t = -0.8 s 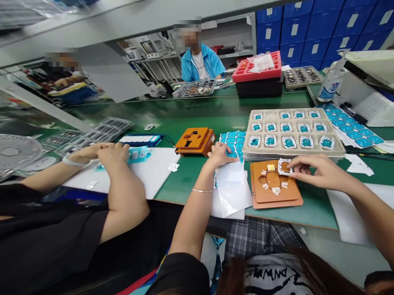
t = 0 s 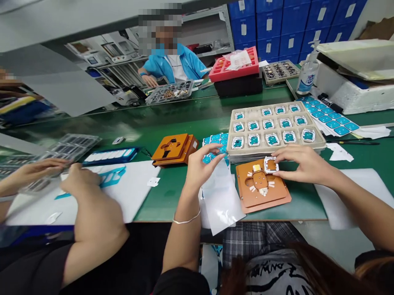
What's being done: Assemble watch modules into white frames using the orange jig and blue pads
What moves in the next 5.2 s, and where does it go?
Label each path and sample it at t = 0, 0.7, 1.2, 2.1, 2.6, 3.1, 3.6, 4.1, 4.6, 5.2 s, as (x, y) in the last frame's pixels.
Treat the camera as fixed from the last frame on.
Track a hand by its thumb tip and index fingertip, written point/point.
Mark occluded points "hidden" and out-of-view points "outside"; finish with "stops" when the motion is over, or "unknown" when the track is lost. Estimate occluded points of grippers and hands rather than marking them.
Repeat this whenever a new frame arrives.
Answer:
white watch frame: (271, 166) (271, 171) (260, 180) (277, 168) (274, 136) (253, 107) (188, 101) (169, 121) (172, 125) (172, 125)
blue pad: (211, 157) (261, 182) (260, 180) (277, 168) (272, 137) (231, 120) (188, 101) (169, 121) (172, 125) (172, 125)
beige tray of watch frames: (273, 129) (273, 129) (273, 129) (273, 129) (273, 129) (269, 127) (209, 114) (157, 149) stops
white pad backing sheet: (220, 195) (223, 198) (223, 198) (223, 198) (223, 198) (223, 198) (223, 198) (223, 198) (220, 196) (215, 187)
blue pad: hidden hidden hidden hidden hidden hidden hidden hidden (207, 167) (208, 156)
left hand: (226, 157)/(224, 154) (248, 183)/(261, 188) (262, 190)/(255, 170) (239, 158)/(234, 141) (235, 152)/(236, 147) (234, 147)/(234, 143) (168, 150)/(168, 148) (164, 174)/(156, 176) (208, 174)/(196, 170) (213, 165)/(204, 156)
right hand: (276, 172)/(276, 166) (275, 177)/(274, 171) (265, 188)/(265, 181) (291, 178)/(272, 158) (278, 145)/(270, 129) (258, 109)/(252, 98) (320, 119)/(315, 116) (313, 126)/(308, 123) (312, 127)/(307, 125) (271, 169)/(258, 170)

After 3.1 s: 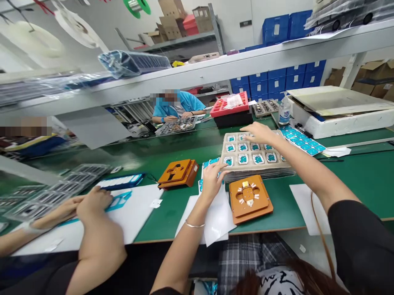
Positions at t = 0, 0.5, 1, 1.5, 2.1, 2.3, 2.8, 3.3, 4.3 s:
white watch frame: (244, 135) (193, 135) (176, 151) (178, 153) stops
blue pad: (225, 147) (193, 135) (176, 151) (178, 153) stops
beige tray of watch frames: (255, 151) (208, 145) (166, 173) stops
white pad backing sheet: (218, 210) (218, 210) (218, 210) (214, 209) (209, 197) (214, 205) (205, 208) (212, 196) (214, 196)
blue pad: hidden hidden hidden (205, 187) (206, 176) (216, 177) (239, 166) (247, 190) (248, 195)
white watch frame: hidden (232, 166) (232, 166) (232, 166) (232, 166) (232, 166) (232, 166) (232, 166) (245, 184)
blue pad: hidden hidden hidden hidden (220, 162) (232, 161) (225, 168) hidden hidden
blue pad: hidden hidden hidden hidden (205, 165) (220, 163) (209, 165) hidden hidden
left hand: (228, 169)/(228, 166) (176, 173)/(175, 172) (169, 195)/(161, 197) (205, 194)/(195, 190) (209, 183)/(203, 177) (220, 186)/(218, 189) (207, 183)/(202, 171) (223, 170)/(222, 164) (244, 193)/(245, 192)
right hand: (245, 138)/(241, 130) (289, 144)/(286, 141) (285, 149)/(283, 146) (284, 149)/(282, 148) (253, 183)/(242, 184) (228, 190)/(212, 185) (242, 168)/(239, 168) (244, 188)/(245, 188) (246, 188)/(246, 182)

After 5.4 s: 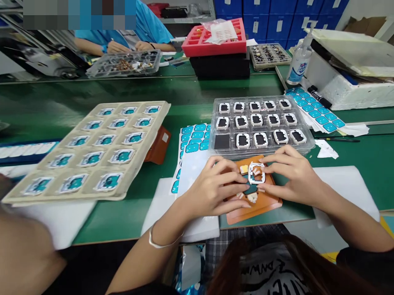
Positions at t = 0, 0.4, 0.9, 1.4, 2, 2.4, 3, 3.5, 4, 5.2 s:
white pad backing sheet: (198, 188) (198, 188) (198, 188) (198, 188) (199, 183) (204, 183) (200, 190) (203, 186) (201, 200) (203, 211)
blue pad: (251, 188) (249, 183) (249, 184) (265, 172) (279, 166) (225, 133) (224, 137) (222, 140) stops
white watch frame: (257, 173) (249, 183) (249, 183) (265, 172) (279, 166) (226, 133) (224, 137) (222, 140) stops
blue pad: hidden hidden hidden hidden (202, 143) (202, 143) (202, 145) (210, 133) (250, 181) (250, 185)
white watch frame: (260, 138) (260, 138) (260, 138) (260, 138) (260, 138) (260, 138) (260, 138) (260, 138) (260, 138) (262, 153)
blue pad: hidden hidden hidden hidden hidden hidden (187, 146) (184, 144) (192, 151) (186, 159)
left hand: (251, 206)/(249, 190) (249, 194)/(244, 171) (252, 200)/(241, 178) (214, 152)/(220, 141) (204, 149)/(198, 136) (206, 147)/(199, 142) (186, 133)/(189, 133) (188, 134)/(187, 131) (206, 144)/(207, 143) (245, 223)/(255, 192)
right hand: (259, 185)/(263, 178) (254, 196)/(255, 182) (253, 195)/(257, 188) (272, 197)/(261, 157) (294, 167)/(259, 161) (226, 140)/(221, 125) (190, 156)/(186, 139) (215, 135)/(208, 128) (248, 177)/(243, 177) (266, 155)/(255, 154)

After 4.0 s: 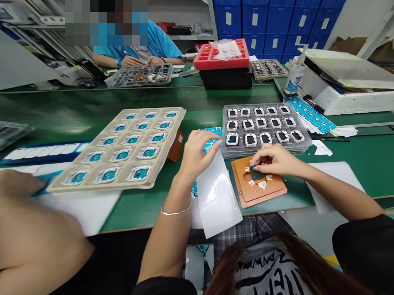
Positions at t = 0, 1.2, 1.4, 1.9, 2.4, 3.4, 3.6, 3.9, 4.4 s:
blue pad: (257, 173) (258, 175) (258, 176) (259, 178) (257, 174) (257, 174) (257, 174) (262, 167) (278, 148)
white watch frame: (266, 138) (268, 146) (265, 159) (264, 164) (263, 165) (257, 172) (257, 173) (264, 165) (278, 148)
blue pad: (208, 148) (203, 155) stops
left hand: (221, 142)/(221, 141) (256, 204)/(263, 180) (256, 203)/(262, 181) (258, 201)/(260, 181) (260, 185)/(255, 162) (258, 185)/(253, 166) (260, 185)/(254, 168) (254, 179)/(253, 148) (216, 160)/(198, 147)
right hand: (256, 168)/(252, 169) (271, 148)/(262, 148) (268, 166)/(266, 167) (270, 172)/(264, 167) (266, 174)/(263, 172) (262, 182)/(261, 178) (262, 181)/(264, 179) (269, 181)/(266, 157) (287, 147)/(267, 147)

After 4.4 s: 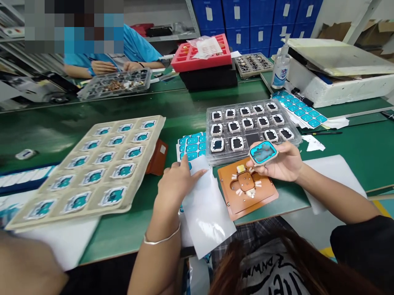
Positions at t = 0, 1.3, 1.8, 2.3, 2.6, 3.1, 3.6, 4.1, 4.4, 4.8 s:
white pad backing sheet: (206, 206) (209, 277) outside outside hidden hidden hidden hidden hidden hidden
blue pad: (263, 152) (254, 139) stops
white watch frame: (263, 152) (254, 139) stops
blue pad: (188, 166) hidden (249, 185) (250, 183) (250, 184) (248, 181) (247, 181) (247, 181) (244, 178) (244, 178)
white watch frame: (271, 136) (271, 136) (271, 136) (271, 136) (272, 135) (272, 137) (252, 166) (252, 168) (246, 178) (244, 179)
left hand: (204, 168)/(184, 156) (221, 258)/(189, 244) (170, 277)/(173, 280) (220, 280)/(218, 265) (218, 230)/(224, 226) (244, 195)/(250, 180) (249, 208)/(251, 188) (251, 209)/(250, 189) (251, 194)/(240, 172) (249, 190)/(240, 172)
right hand: (273, 151)/(252, 152) (218, 263)/(182, 270) (245, 174)/(246, 171) (244, 173)/(243, 169) (270, 135)/(268, 124) (269, 146)/(264, 139) (261, 173)/(255, 171) (260, 175)/(259, 169) (254, 187)/(251, 180) (251, 190)/(250, 182)

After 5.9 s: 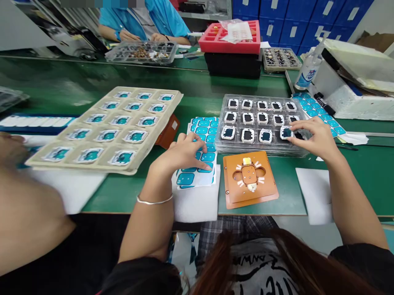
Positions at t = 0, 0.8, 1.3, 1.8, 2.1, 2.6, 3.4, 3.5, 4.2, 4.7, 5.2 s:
white watch frame: (300, 137) (299, 138) (271, 159) (265, 162) (264, 162) (263, 163) (249, 175) (249, 175) (272, 145) (300, 136) (310, 111)
blue pad: hidden (203, 168) (202, 169) (205, 169) (249, 177) (250, 176) (249, 174) (249, 174) (272, 144) (300, 136) (312, 111)
left hand: (210, 168)/(204, 154) (208, 169)/(201, 154) (207, 170)/(202, 156) (209, 166)/(207, 158) (242, 178)/(251, 180) (238, 184)/(252, 183) (249, 186)/(246, 164) (248, 186)/(245, 164) (219, 145)/(214, 141) (200, 179)/(199, 166) (200, 177)/(196, 166)
right hand: (288, 138)/(289, 132) (290, 146)/(290, 140) (278, 164)/(276, 158) (270, 169)/(270, 155) (269, 171)/(267, 165) (266, 172)/(261, 162) (254, 185)/(252, 174) (254, 185)/(251, 175) (274, 156)/(274, 144) (301, 140)/(303, 139) (324, 110)/(301, 117)

